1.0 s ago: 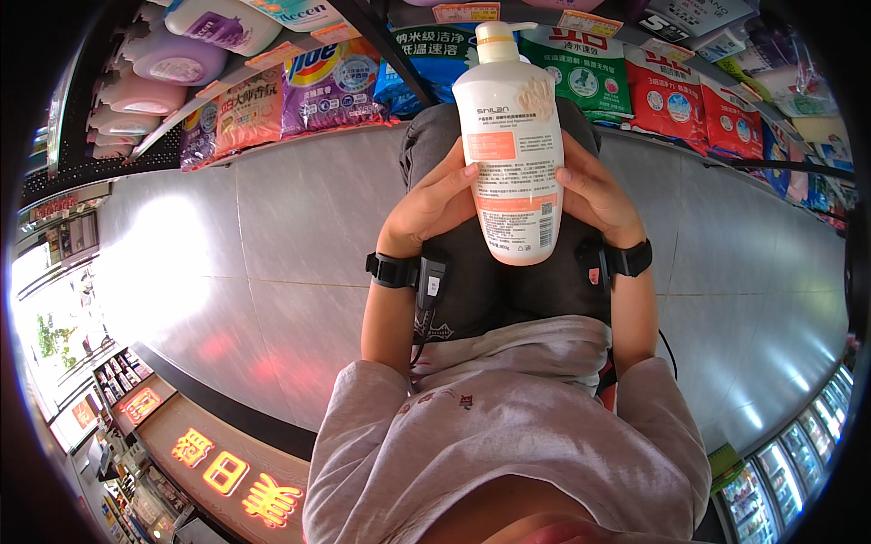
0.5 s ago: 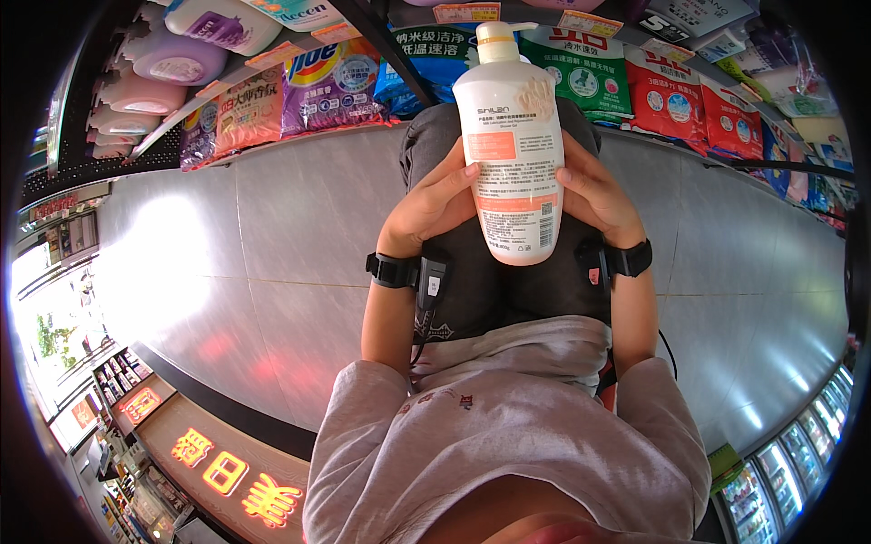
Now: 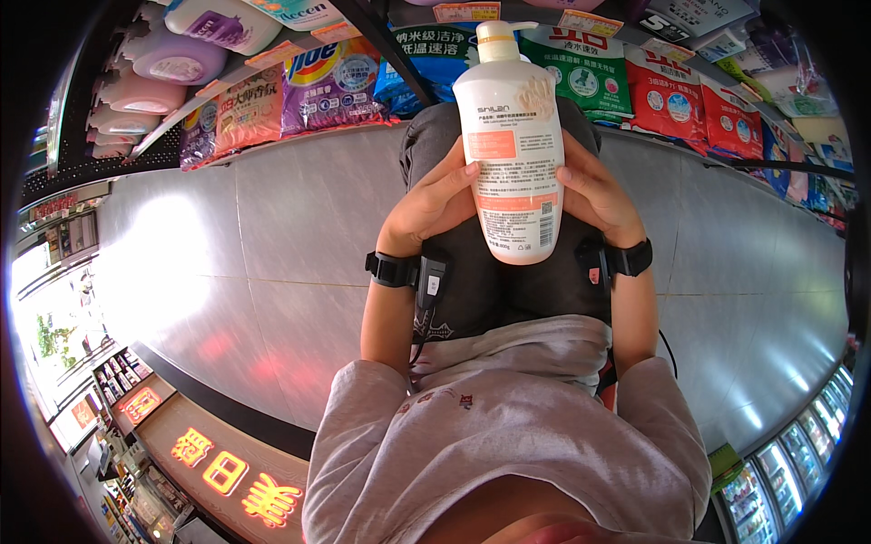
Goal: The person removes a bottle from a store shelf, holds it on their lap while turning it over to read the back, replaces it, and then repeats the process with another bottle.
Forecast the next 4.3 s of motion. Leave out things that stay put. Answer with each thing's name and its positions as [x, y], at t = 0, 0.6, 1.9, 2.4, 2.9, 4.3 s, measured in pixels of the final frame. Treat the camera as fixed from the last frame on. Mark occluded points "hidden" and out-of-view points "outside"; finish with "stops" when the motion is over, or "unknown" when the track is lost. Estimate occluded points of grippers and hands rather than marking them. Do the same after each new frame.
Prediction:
white and peach pump bottle: [512, 151] [512, 151] hidden [511, 152] [513, 152] [490, 143]

